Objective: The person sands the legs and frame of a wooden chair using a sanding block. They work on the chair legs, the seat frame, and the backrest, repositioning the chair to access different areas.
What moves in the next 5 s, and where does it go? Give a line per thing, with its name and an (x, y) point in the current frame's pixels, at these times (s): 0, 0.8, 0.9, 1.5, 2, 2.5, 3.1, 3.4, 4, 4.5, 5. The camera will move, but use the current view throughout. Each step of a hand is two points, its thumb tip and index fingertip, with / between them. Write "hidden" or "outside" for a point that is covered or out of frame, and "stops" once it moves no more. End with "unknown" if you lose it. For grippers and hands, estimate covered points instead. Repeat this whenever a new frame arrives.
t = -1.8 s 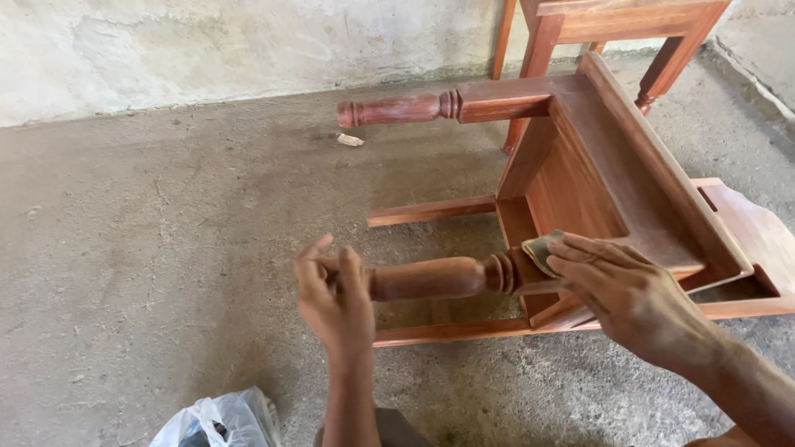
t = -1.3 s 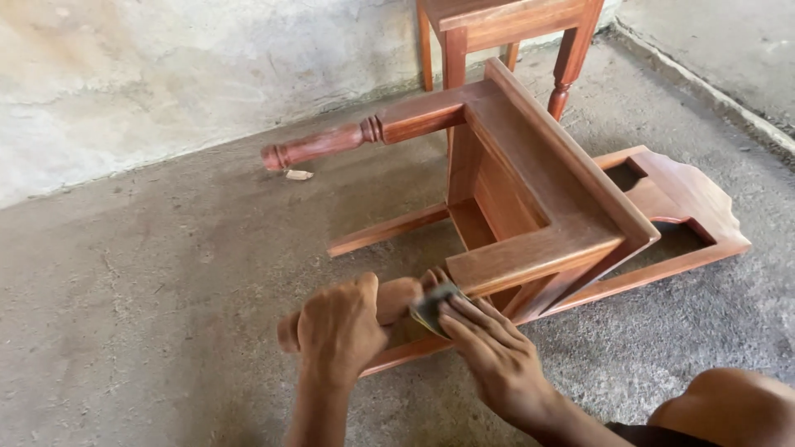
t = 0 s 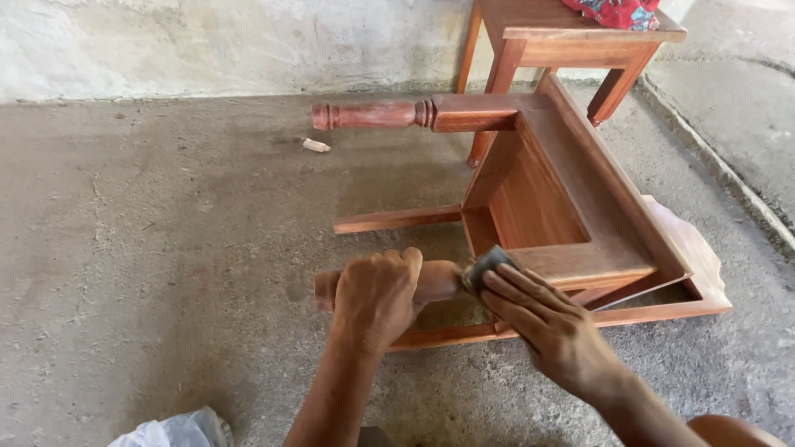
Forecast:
dark sanding block: (489, 269) (465, 255) (449, 252) (449, 274) (449, 293) (435, 236) hidden hidden hidden (408, 265) (334, 214)
left hand: (422, 291)/(399, 279) (411, 298)/(398, 277) (404, 296)/(396, 279) (410, 291)/(401, 277) (401, 280)/(400, 276) (393, 306)/(360, 282) (395, 311)/(354, 209) (339, 232)/(308, 213) (269, 271)/(251, 282) (274, 263)/(251, 281) (273, 298)/(264, 316)
right hand: (506, 314)/(485, 293) (474, 275)/(462, 254) (469, 267)/(457, 246) (461, 343)/(461, 315) (450, 328)/(445, 305) (446, 265)/(435, 228) (443, 266)/(406, 240) (422, 267)/(411, 252) (400, 253)/(376, 243) (431, 256)/(403, 249) (341, 210)/(335, 212)

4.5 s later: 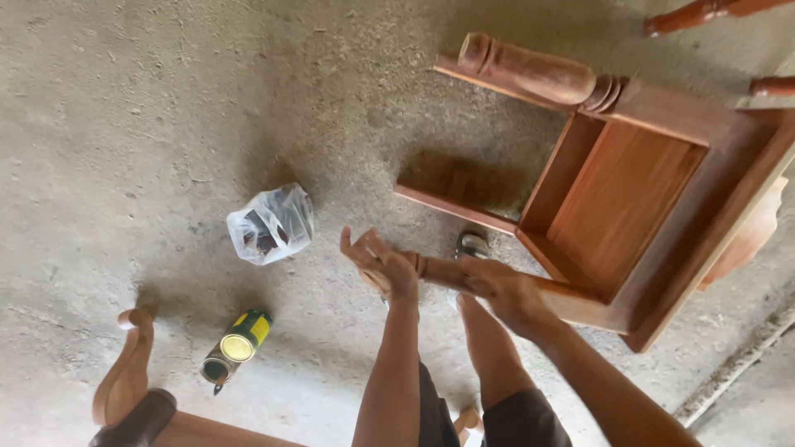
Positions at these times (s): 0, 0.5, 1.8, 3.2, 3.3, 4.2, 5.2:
dark sanding block: (457, 281) (420, 265) (387, 252) (420, 253) (415, 250) (417, 249) (504, 288)
left hand: (367, 233)/(347, 227) (360, 247)/(350, 238) (360, 247)/(348, 237) (377, 234)/(358, 230) (376, 237)/(359, 231) (379, 232)/(358, 227) (444, 291)/(440, 272)
right hand: (476, 285)/(462, 263) (426, 272)/(423, 252) (397, 272)/(392, 251) (426, 266)/(426, 250) (423, 246)/(425, 241) (428, 283)/(424, 254) (519, 288)/(515, 287)

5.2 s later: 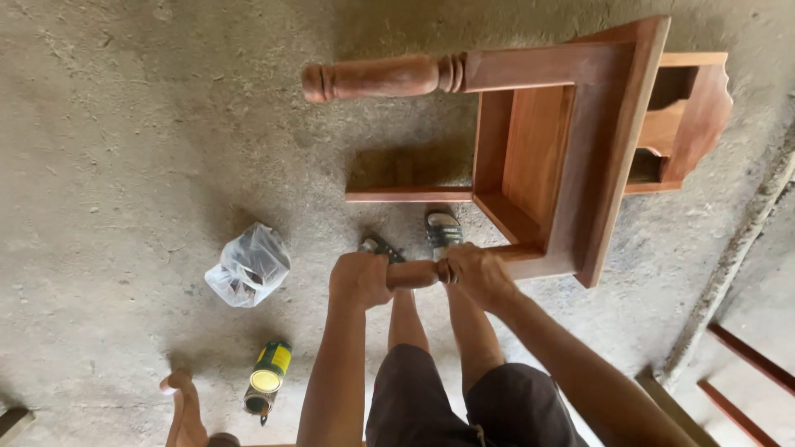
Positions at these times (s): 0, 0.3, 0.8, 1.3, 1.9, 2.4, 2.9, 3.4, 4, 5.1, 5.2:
dark sanding block: (448, 264) (450, 265) (452, 265) (455, 258) (443, 258) (514, 243) hidden hidden (505, 229) (485, 259) (531, 261)
left hand: (385, 292)/(378, 275) (388, 288)/(377, 279) (385, 290)/(377, 277) (388, 286)/(381, 276) (390, 288)/(381, 271) (389, 292)/(383, 270) (392, 290)/(385, 270) (397, 294)/(388, 270) (402, 293)/(391, 270) stops
right hand: (461, 261)/(460, 260) (483, 258)/(476, 258) (455, 252)/(450, 255) (457, 259)/(446, 257) (450, 272)/(434, 261) (515, 253)/(507, 249) (490, 250)/(495, 245) (507, 246)/(506, 236) (509, 231)/(485, 218) (474, 268)/(474, 263) (520, 277)/(519, 269)

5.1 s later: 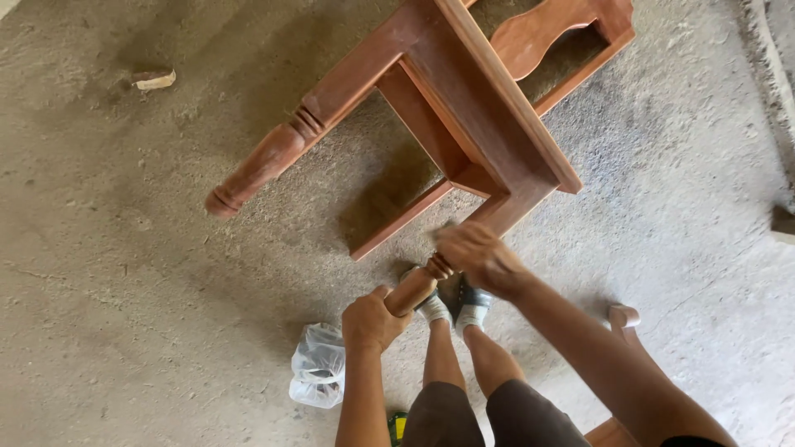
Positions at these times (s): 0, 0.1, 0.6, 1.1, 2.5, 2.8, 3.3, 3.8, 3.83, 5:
dark sanding block: (447, 236) (490, 209) (527, 162) (534, 183) (506, 151) (494, 145) (508, 153) (471, 108) (488, 129) (486, 124)
right hand: (443, 250)/(441, 247) (492, 229)/(485, 223) (524, 187)/(517, 170) (529, 202)/(522, 189) (501, 186)/(495, 162) (492, 186)/(486, 155) (503, 183)/(492, 160) (480, 148)/(460, 116) (487, 162)/(471, 134) (483, 155)/(471, 137)

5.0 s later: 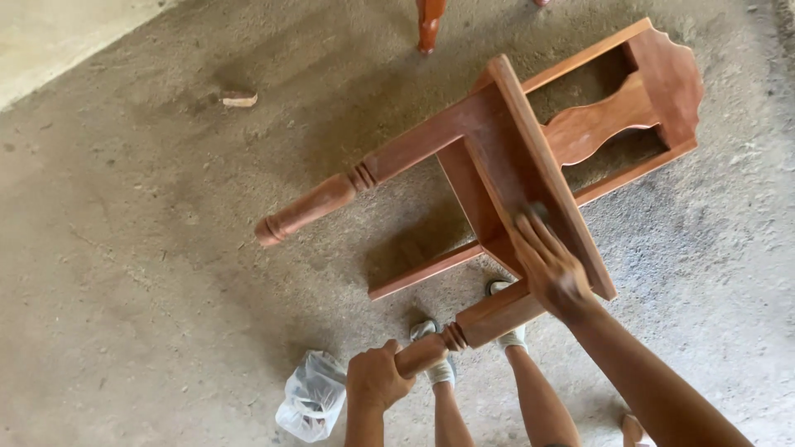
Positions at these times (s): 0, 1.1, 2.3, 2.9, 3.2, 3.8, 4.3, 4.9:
dark sanding block: (530, 219) hidden (273, 209) (260, 225) hidden hidden hidden hidden
right hand: (522, 246)/(514, 227) (390, 145)/(393, 135) (298, 225)/(265, 221) (271, 234)/(254, 237) (261, 241)/(242, 238) (304, 218)/(263, 230) (348, 172)/(333, 164) (382, 155)/(367, 153)

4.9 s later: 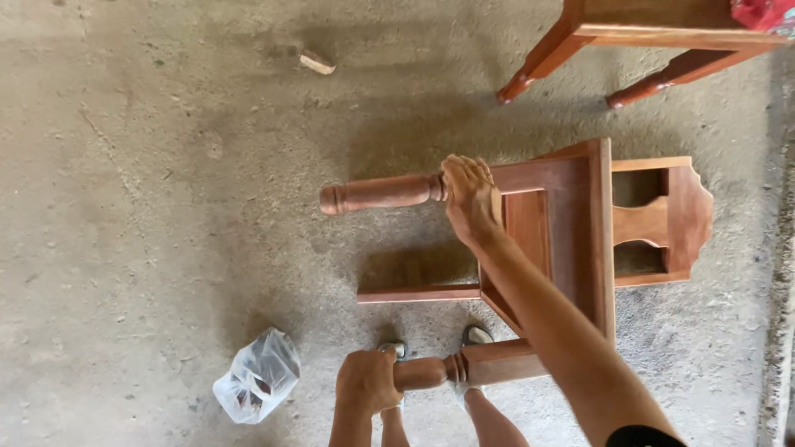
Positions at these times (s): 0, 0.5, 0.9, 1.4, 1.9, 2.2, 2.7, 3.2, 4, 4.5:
dark sanding block: hidden (578, 328) (581, 270) (585, 288) (588, 279) (565, 339) (570, 349) (588, 295) (502, 197) (508, 194)
left hand: (395, 398)/(390, 362) (398, 400)/(390, 366) (405, 401)/(395, 364) (405, 398)/(398, 365) (409, 394)/(400, 365) (411, 394)/(401, 369) (415, 396)/(404, 371) (417, 392)/(420, 346) (467, 177)/(437, 190) (467, 176)/(435, 187)
right hand: (462, 175)/(450, 167) (561, 344)/(561, 326) (564, 290)/(571, 272) (573, 309)/(579, 289) (573, 298)/(582, 280) (550, 357)/(554, 346) (556, 367)/(558, 348) (564, 319)/(579, 294) (505, 195)/(500, 188) (498, 198)/(499, 193)

